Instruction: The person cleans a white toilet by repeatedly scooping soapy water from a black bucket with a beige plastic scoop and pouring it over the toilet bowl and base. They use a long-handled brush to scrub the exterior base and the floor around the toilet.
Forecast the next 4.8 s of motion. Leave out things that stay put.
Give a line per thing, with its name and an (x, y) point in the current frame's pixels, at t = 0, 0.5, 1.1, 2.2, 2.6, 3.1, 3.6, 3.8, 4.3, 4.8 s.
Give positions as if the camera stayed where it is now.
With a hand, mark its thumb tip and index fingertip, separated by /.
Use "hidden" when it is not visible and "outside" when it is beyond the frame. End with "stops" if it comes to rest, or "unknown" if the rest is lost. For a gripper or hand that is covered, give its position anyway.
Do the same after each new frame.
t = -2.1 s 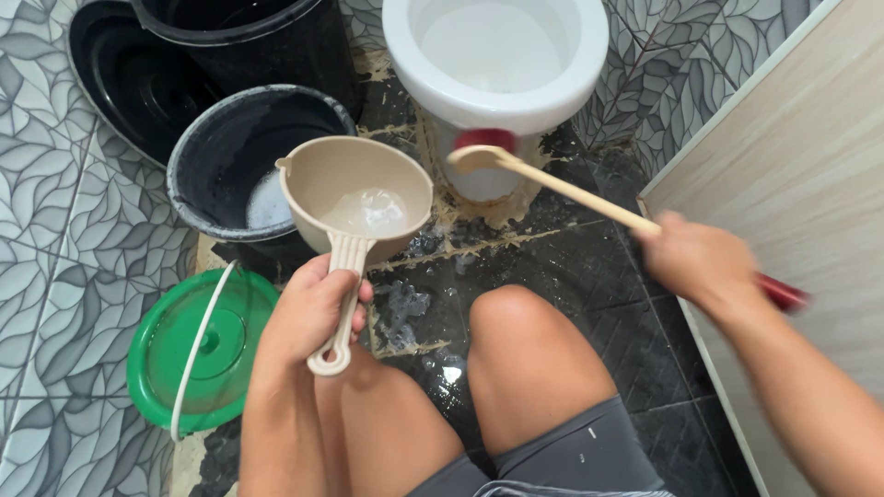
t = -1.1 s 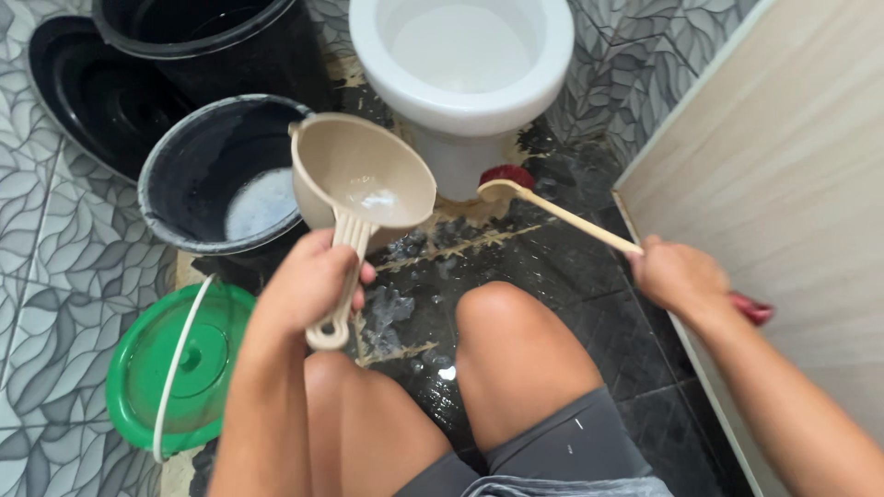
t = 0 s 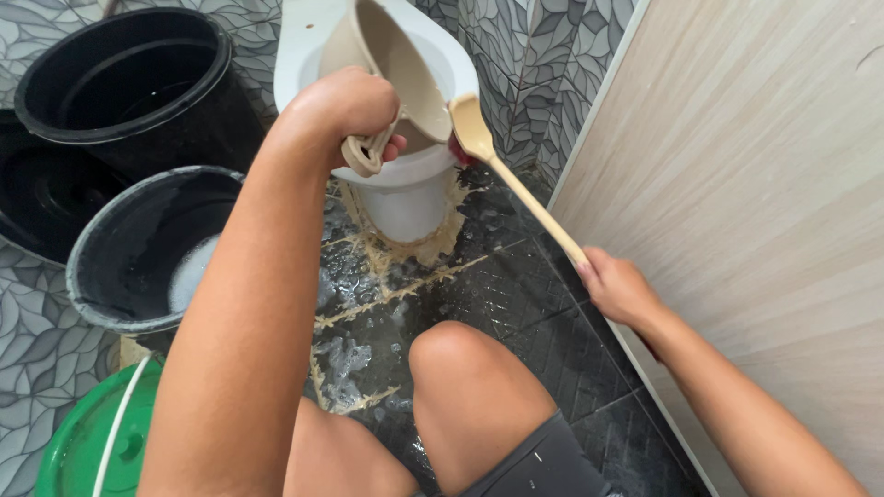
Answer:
beige plastic scoop: (387, 76) (337, 110) (314, 172) (334, 262) (336, 271) (322, 278) (343, 245) (359, 255) (355, 274) (332, 288)
long-handled brush with red bristles: (546, 221) (542, 196) (535, 218) (493, 239) (475, 265) (464, 257) (512, 261) (470, 267) (498, 254) (496, 261)
left hand: (379, 110)/(395, 117) (319, 164)/(342, 172) (293, 248)/(318, 240) (306, 328)/(329, 314) (316, 332)/(336, 320) (304, 344)/(328, 326) (324, 310)/(349, 293) (337, 317)/(360, 305) (332, 329)/(353, 317) (319, 343)/(339, 328)
right hand: (583, 263)/(585, 262) (583, 245)/(592, 247) (577, 265)/(587, 266) (495, 263)/(494, 274) (485, 278)/(484, 293) (469, 260)/(469, 272) (524, 285)/(525, 302) (474, 276)/(476, 291) (498, 278)/(503, 285) (507, 278)/(508, 294)

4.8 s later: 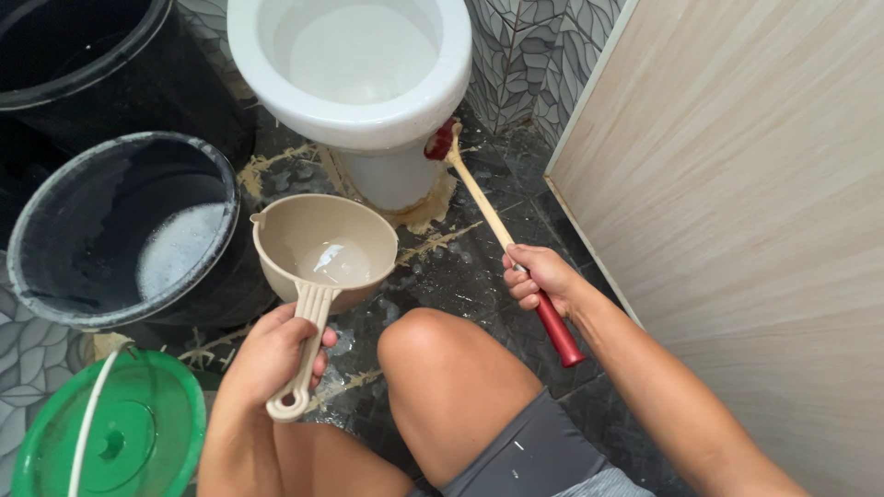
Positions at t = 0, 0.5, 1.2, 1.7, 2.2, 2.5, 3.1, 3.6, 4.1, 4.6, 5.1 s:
beige plastic scoop: (322, 266) (329, 246) (319, 223) (332, 227) (325, 233) (325, 235) (327, 243) (382, 230) (437, 201) (440, 193) (440, 184)
long-handled brush with red bristles: (499, 229) (474, 232) (490, 198) (506, 177) (495, 188) (456, 236) (466, 229) (511, 204) (482, 187) (495, 198) (473, 145)
left hand: (312, 327)/(333, 308) (332, 313)/(340, 300) (325, 272)/(335, 279) (334, 273)/(342, 275) (327, 278)/(336, 281) (328, 278)/(338, 284) (331, 288)/(340, 289) (375, 274)/(384, 275) (433, 230)/(438, 235) (440, 223)/(444, 227) (438, 214)/(442, 219)
right hand: (511, 247)/(513, 264) (476, 247)/(474, 259) (494, 230)/(495, 238) (509, 217)/(511, 231) (491, 228)/(494, 238) (455, 257)/(456, 264) (473, 256)/(475, 262) (534, 237)/(527, 204) (502, 223)/(497, 201) (532, 257)/(521, 218) (501, 188)/(500, 163)

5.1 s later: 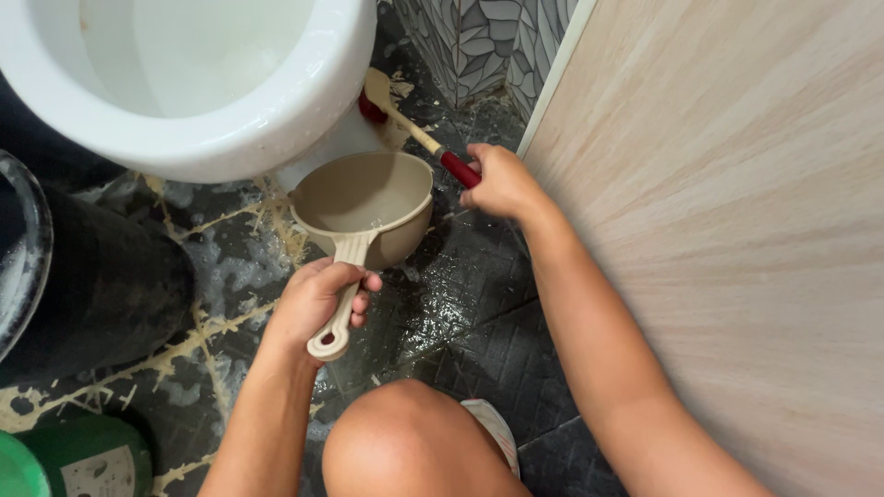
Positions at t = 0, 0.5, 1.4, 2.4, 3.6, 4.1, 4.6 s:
beige plastic scoop: (360, 221) (338, 233) (337, 226) (334, 250) (248, 313) (251, 320) (253, 331)
long-handled brush with red bristles: (425, 141) (395, 110) (386, 123) (406, 103) (429, 231) (415, 235) (413, 252)
left hand: (357, 266)/(366, 269) (324, 280)/(334, 283) (325, 273)/(337, 277) (318, 312)/(333, 305) (244, 372)/(262, 371) (249, 373)/(268, 373) (246, 369)/(272, 360)
right hand: (464, 201)/(464, 163) (430, 138)/(420, 134) (410, 147)/(408, 149) (440, 142)/(433, 137) (472, 297)/(476, 263) (457, 322)/(465, 282) (453, 334)/(457, 294)

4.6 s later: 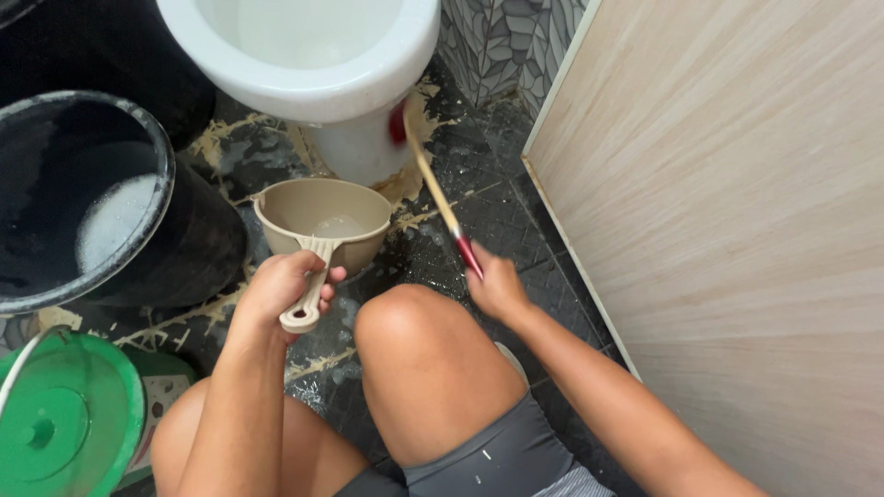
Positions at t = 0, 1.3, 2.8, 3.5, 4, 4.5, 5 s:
beige plastic scoop: (322, 232) (340, 237) (313, 221) (305, 224) (292, 220) (276, 231) (271, 227)
long-handled brush with red bristles: (439, 199) (446, 198) (448, 165) (436, 190) (427, 219) (439, 224) (482, 194)
left hand: (316, 260)/(332, 261) (333, 265)/(347, 257) (309, 267)/(327, 259) (309, 273)/(325, 266) (300, 275)/(315, 261) (283, 279)/(302, 273) (282, 271)/(302, 266)
right hand: (469, 268)/(473, 237) (481, 265)/(483, 233) (474, 210)/(475, 180) (460, 269)/(468, 232) (445, 291)/(454, 251) (459, 289)/(469, 254) (565, 246)/(549, 211)

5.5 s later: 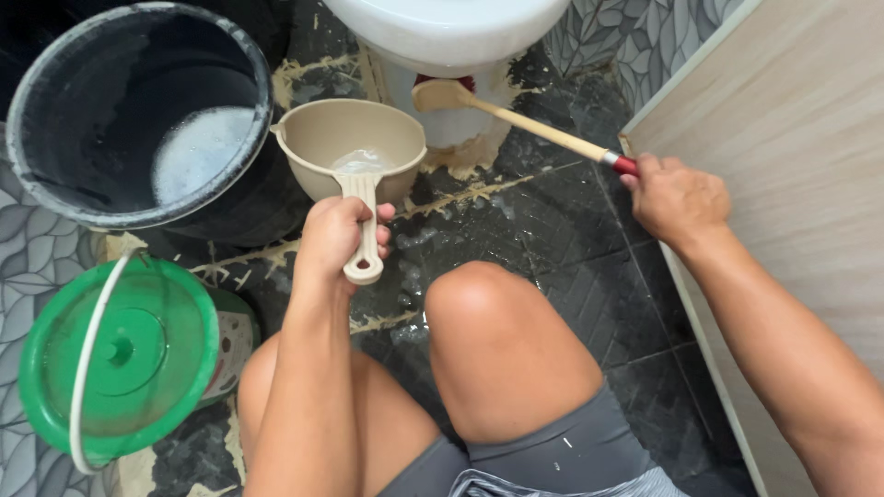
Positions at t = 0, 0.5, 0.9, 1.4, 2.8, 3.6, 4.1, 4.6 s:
long-handled brush with red bristles: (546, 133) (531, 138) (503, 124) (524, 139) (551, 133) (543, 174) (503, 202) (477, 165)
left hand: (365, 209)/(385, 208) (371, 221)/(388, 216) (373, 214)/(390, 213) (365, 221)/(382, 215) (362, 226)/(379, 221) (372, 228)/(387, 221) (393, 165)/(402, 160) (350, 187)/(365, 166)
right hand: (627, 178)/(643, 168) (606, 177)/(624, 177) (579, 169)/(600, 168) (595, 182)/(619, 182) (630, 185)/(656, 183) (611, 222)/(634, 221) (563, 247)/(572, 238) (529, 231)/(532, 208)

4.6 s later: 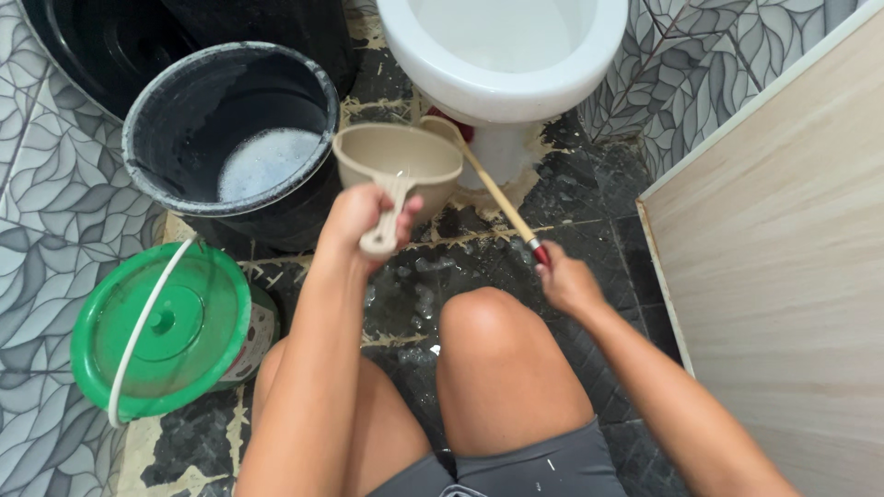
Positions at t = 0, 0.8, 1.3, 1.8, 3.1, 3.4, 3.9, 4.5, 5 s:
beige plastic scoop: (398, 170) (383, 200) (326, 78) outside (220, 115) (255, 138) (270, 150) (304, 44) outside
long-handled brush with red bristles: (501, 200) (505, 205) (556, 210) (581, 199) (481, 170) (463, 178) (460, 152) (556, 183) (553, 179)
left hand: (388, 202)/(403, 186) (376, 253)/(396, 238) (350, 120)/(374, 129) (425, 16)/(442, 52) (246, 155)/(263, 161) (274, 185)/(272, 190) (266, 178)/(274, 170) (261, 75)/(285, 79) outside
right hand: (541, 267)/(547, 247) (560, 280)/(567, 265) (625, 292)/(633, 293) (669, 275)/(680, 283) (545, 220)/(561, 230) (515, 217)/(531, 225) (523, 206)/(536, 209) (631, 268)/(649, 272) (633, 268)/(649, 276)

